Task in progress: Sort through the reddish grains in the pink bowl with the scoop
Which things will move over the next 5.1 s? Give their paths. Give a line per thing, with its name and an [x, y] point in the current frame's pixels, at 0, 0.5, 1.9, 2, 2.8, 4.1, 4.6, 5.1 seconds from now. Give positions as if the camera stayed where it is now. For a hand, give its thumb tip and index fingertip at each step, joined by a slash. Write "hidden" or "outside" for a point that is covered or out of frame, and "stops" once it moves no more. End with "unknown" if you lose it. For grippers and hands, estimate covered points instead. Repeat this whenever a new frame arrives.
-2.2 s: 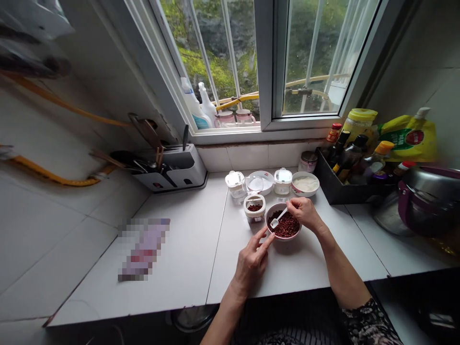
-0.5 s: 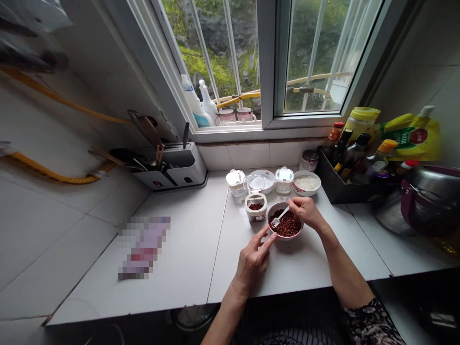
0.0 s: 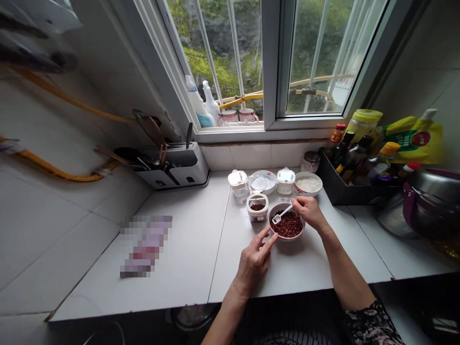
small white plastic scoop: [281, 215] [265, 201] [280, 217] [281, 217] [281, 214] [270, 199] [278, 216] [279, 213]
right hand: [290, 199]/[298, 212] [276, 194]/[278, 205] [288, 201]/[296, 213] [287, 202]/[295, 213] [290, 199]/[299, 211] [287, 190]/[287, 202] [284, 201]/[289, 212] [289, 198]/[295, 210]

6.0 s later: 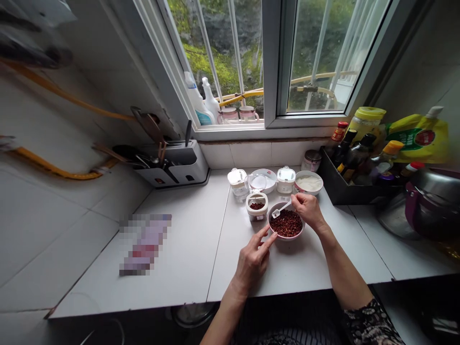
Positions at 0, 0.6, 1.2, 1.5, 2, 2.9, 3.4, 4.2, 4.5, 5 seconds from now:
small white plastic scoop: [280, 210] [261, 201] [282, 211] [280, 212] [280, 215] [280, 210] [261, 204] [282, 219] [283, 215] [282, 215]
right hand: [291, 196]/[297, 208] [271, 194]/[273, 205] [289, 198]/[293, 209] [288, 198]/[291, 209] [286, 200]/[292, 211] [291, 195]/[296, 208] [269, 197]/[273, 208] [287, 202]/[297, 214] [291, 198]/[300, 210] [291, 198]/[300, 211]

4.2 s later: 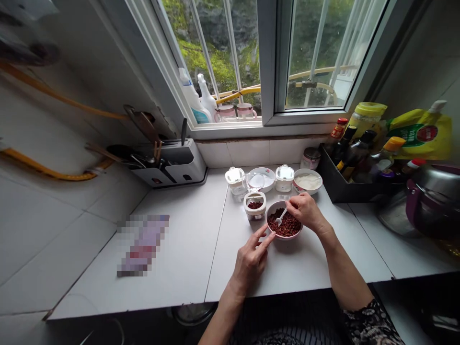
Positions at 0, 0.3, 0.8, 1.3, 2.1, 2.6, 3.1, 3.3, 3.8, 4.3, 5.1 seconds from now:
small white plastic scoop: [281, 218] [282, 214] [281, 214] [280, 209] [270, 200] [281, 216] [280, 217] [280, 215] [280, 210] [263, 196] [279, 212]
right hand: [286, 201]/[296, 212] [290, 197]/[300, 209] [290, 197]/[300, 210] [291, 192]/[296, 206] [286, 189]/[289, 202] [289, 198]/[298, 209] [287, 199]/[297, 211] [289, 197]/[299, 210] [290, 193]/[295, 207] [277, 188]/[278, 200] [285, 198]/[291, 209]

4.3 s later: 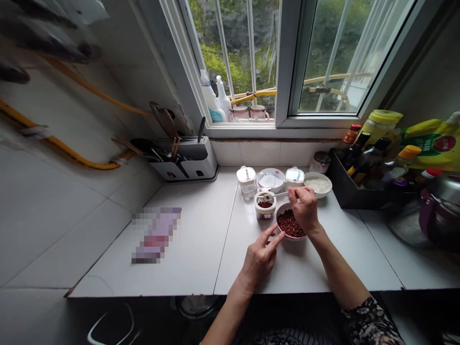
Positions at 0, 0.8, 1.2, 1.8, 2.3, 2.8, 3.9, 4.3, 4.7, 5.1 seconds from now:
small white plastic scoop: [275, 196] [288, 213] [285, 216] [288, 214] [288, 211] [275, 197] [289, 214] stops
right hand: [288, 189]/[289, 201] [295, 199]/[300, 211] [294, 201]/[300, 213] [298, 198]/[305, 211] [300, 196]/[306, 210] [285, 191]/[286, 203] [296, 199]/[301, 211] stops

